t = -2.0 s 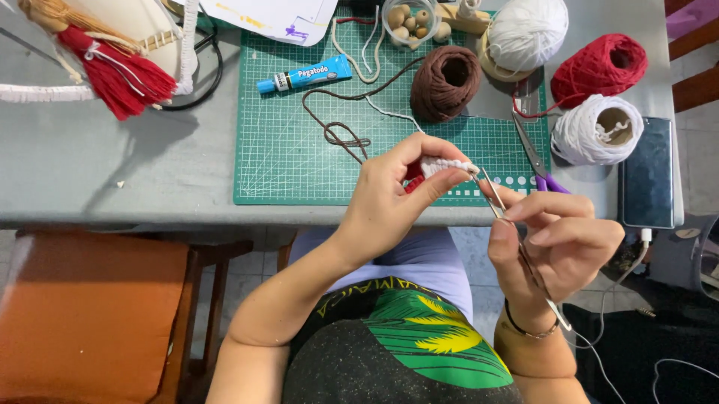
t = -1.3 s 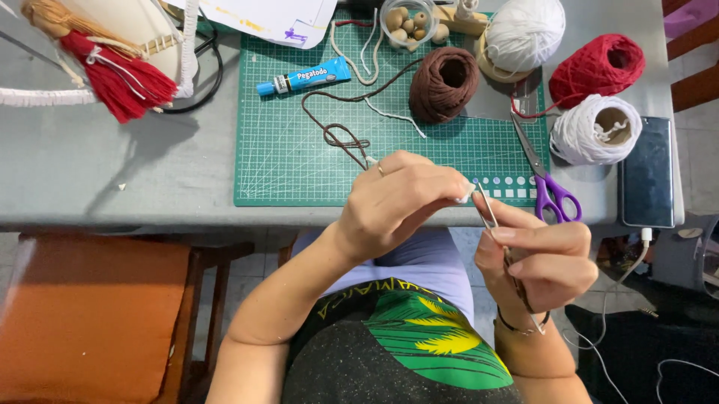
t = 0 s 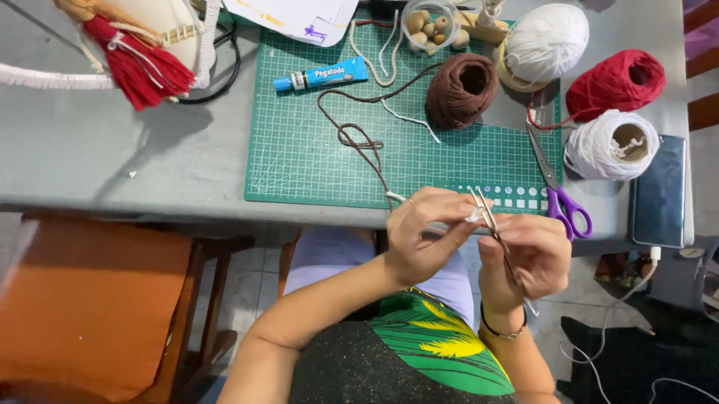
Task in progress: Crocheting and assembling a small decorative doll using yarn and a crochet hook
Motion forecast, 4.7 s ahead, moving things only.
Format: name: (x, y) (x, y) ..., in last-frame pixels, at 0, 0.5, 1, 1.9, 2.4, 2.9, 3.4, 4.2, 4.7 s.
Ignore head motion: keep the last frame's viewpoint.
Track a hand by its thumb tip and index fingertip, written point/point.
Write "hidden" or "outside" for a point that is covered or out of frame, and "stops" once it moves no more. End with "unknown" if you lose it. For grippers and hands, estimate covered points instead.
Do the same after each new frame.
metal crochet hook: (504, 249) (498, 219) (490, 200) (495, 195) (492, 195) (484, 200) (501, 219) (514, 228) (512, 232)
small white and red yarn doll: (476, 215) (455, 195) (449, 179) (448, 177) (450, 173) (448, 184) (446, 178) (451, 182) (448, 188)
brown yarn strand: (355, 137) (355, 137) (369, 141) (384, 131) (376, 135) stops
left hand: (480, 219)/(475, 210) (337, 152)/(342, 151) (375, 142)/(373, 132) (402, 132)/(397, 126) (459, 178)/(448, 151) (457, 164)/(451, 154) (448, 157)/(442, 145) (457, 166)/(455, 155) (452, 177)/(454, 169)
right hand: (479, 237)/(512, 238) (480, 204)/(497, 205) (476, 188)/(485, 189) (481, 183)/(489, 184) (481, 179)/(488, 182) (462, 176)/(477, 186) (470, 190)/(491, 204) (478, 189)/(487, 205) (469, 196)/(485, 215)

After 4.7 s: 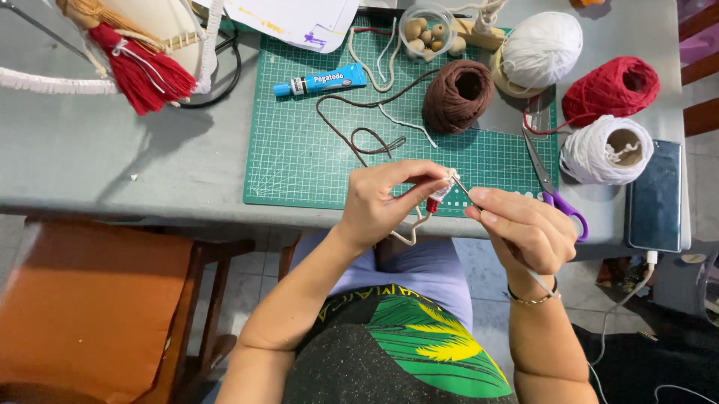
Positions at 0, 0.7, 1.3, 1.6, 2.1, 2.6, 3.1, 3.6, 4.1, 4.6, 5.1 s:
metal crochet hook: (503, 236) (508, 238) (498, 218) (503, 220) (503, 209) (497, 216) (497, 210) (499, 211) (489, 222) (477, 229) (478, 228)
small white and red yarn doll: (440, 192) (452, 198) (447, 182) (448, 186) (460, 170) (459, 181) (468, 169) (460, 179) (473, 174) stops
brown yarn strand: (370, 141) (370, 141) (391, 138) (423, 156) (434, 160) (444, 165) (441, 159) (441, 160) (442, 164) (444, 170) (442, 171)
left hand: (444, 182)/(445, 174) (382, 134)/(382, 134) (409, 135)/(401, 135) (442, 162)/(445, 141) (449, 173)/(448, 152) (452, 176)/(445, 149) (449, 170)/(443, 151) (448, 169)/(445, 152) (447, 173)/(444, 154) stops
right hand: (461, 200)/(477, 219) (471, 212)/(492, 223) (472, 198)/(486, 201) (476, 204)/(491, 205) (477, 195)/(494, 200) (472, 196)/(491, 205) (475, 192)/(489, 199) (479, 195)/(492, 202) (463, 201)/(484, 209) (454, 209)/(473, 217) (455, 209)/(469, 211)

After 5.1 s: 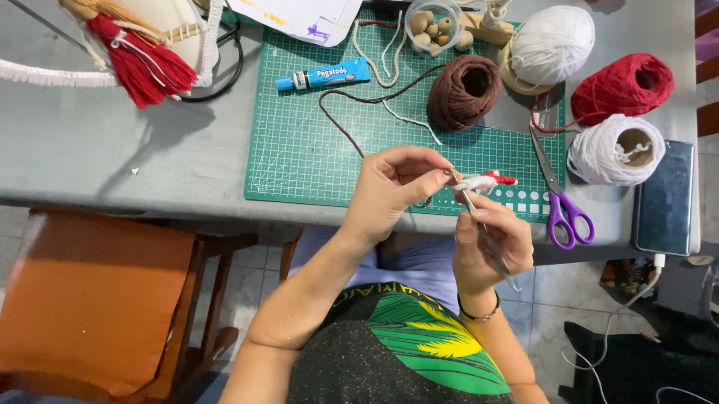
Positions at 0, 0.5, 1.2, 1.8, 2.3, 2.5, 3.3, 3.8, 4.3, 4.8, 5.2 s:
metal crochet hook: (484, 232) (492, 225) (495, 222) (499, 225) (499, 221) (498, 221) (500, 230) (499, 230) (498, 230) (498, 231) (505, 229)
left hand: (452, 177)/(450, 161) (452, 178)/(450, 162) (454, 177)/(455, 165) (459, 181)/(459, 168) (457, 178)/(458, 164) (458, 176)/(459, 162) (462, 178)/(466, 164) (461, 173)/(463, 163) (458, 175)/(461, 168) stops
right hand: (461, 212)/(475, 215) (476, 213)/(483, 213) (484, 212)/(488, 212) (487, 214)/(491, 212) (489, 214)/(493, 212) (491, 214)/(495, 211) (480, 214)/(492, 213) (478, 212)/(489, 212) (476, 212)/(487, 213) (476, 214)/(489, 214) (482, 214)/(493, 214)

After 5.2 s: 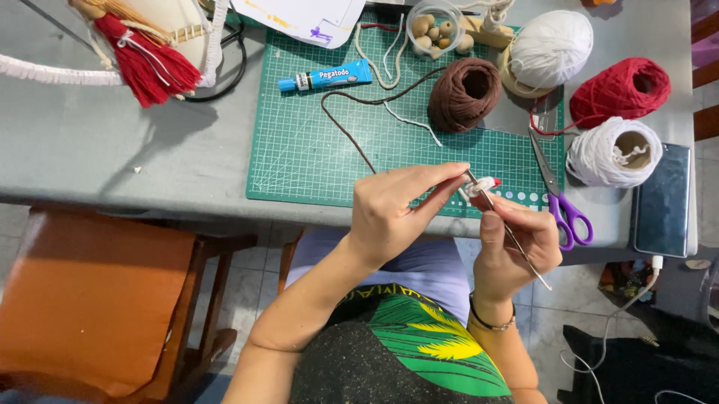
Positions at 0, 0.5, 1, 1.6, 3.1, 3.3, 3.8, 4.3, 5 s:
metal crochet hook: (506, 228) (506, 227) (512, 227) (507, 228) (506, 229) (507, 230) (524, 236) (536, 245) (528, 263)
small white and red yarn doll: (481, 186) (482, 185) (484, 188) (478, 189) (482, 188) (482, 188) (471, 195) (481, 201) (476, 212)
brown yarn strand: (464, 173) (464, 176) (470, 178) (464, 173) (468, 179) (469, 181) (431, 199) (442, 204) (447, 207)
left hand: (459, 178)/(466, 169) (461, 181)/(455, 178) (464, 180)/(463, 173) (460, 176)/(462, 170) (464, 184)/(467, 174) (462, 185)/(464, 175) (481, 215)/(485, 160) (493, 214)/(495, 191) (488, 211)/(485, 185)
right hand: (483, 212)/(493, 214) (482, 210)/(493, 213) (496, 214)/(503, 214) (489, 214)/(497, 215) (485, 215)/(495, 216) (489, 215)/(497, 214) (488, 209)/(500, 208) (502, 216)/(511, 219) (496, 230)/(506, 233)

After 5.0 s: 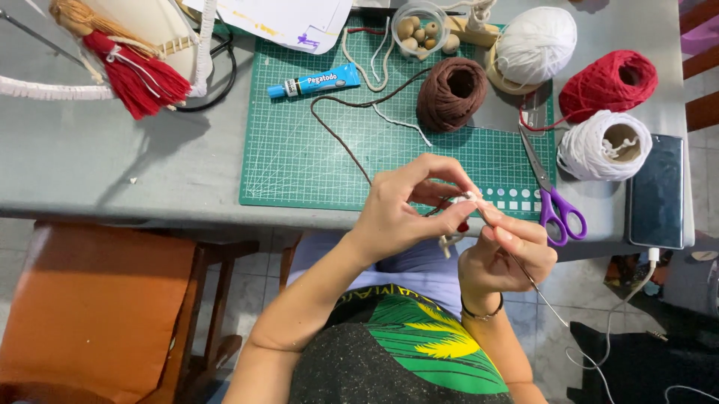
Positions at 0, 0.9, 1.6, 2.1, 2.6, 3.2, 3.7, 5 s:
metal crochet hook: (517, 260) (522, 243) (531, 203) (509, 222) (554, 160) (504, 212) (553, 162) (519, 146)
small white and red yarn doll: (463, 211) (457, 202) (454, 197) (461, 181) (458, 192) stops
brown yarn strand: (433, 206) (361, 168) (357, 161) stops
left hand: (474, 209)/(469, 184) (453, 181)/(451, 184) (453, 177)/(451, 173) (459, 175)/(460, 164) (457, 177)/(461, 166) (458, 176)/(465, 173) (458, 179)/(463, 174) (456, 185)/(462, 168)
right hand: (485, 229)/(495, 231) (472, 200)/(479, 212) (483, 184)/(496, 192) (466, 186)/(471, 196) (492, 167)/(503, 170) (486, 199)/(473, 193) (499, 170)/(509, 173) (506, 154)/(500, 155)

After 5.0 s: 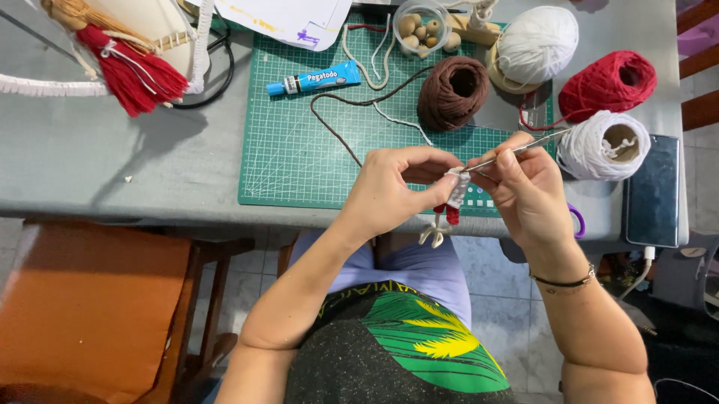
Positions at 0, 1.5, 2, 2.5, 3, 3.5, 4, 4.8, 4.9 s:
metal crochet hook: (519, 148) (478, 171) (451, 152) stops
small white and red yarn doll: (454, 195) (426, 189) (429, 186) (426, 185) (429, 184) (428, 185) (416, 177) stops
brown yarn strand: (356, 160) (446, 179) (447, 177) (448, 173) (459, 177) (463, 171) (457, 166) (440, 173) (440, 175)
left hand: (455, 185)/(461, 169) (427, 175)/(432, 171) (433, 174)/(437, 167) (427, 171)/(432, 158) (431, 173)/(432, 147) (434, 173)/(433, 147) (422, 167)/(415, 143) stops
right hand: (503, 155)/(497, 155) (485, 183)/(492, 174) (453, 189)/(461, 177) (465, 175)/(462, 176) (477, 178)/(474, 182) (500, 174)/(494, 169) (486, 171)/(490, 151) (466, 168)/(477, 159) (467, 170)/(480, 162)

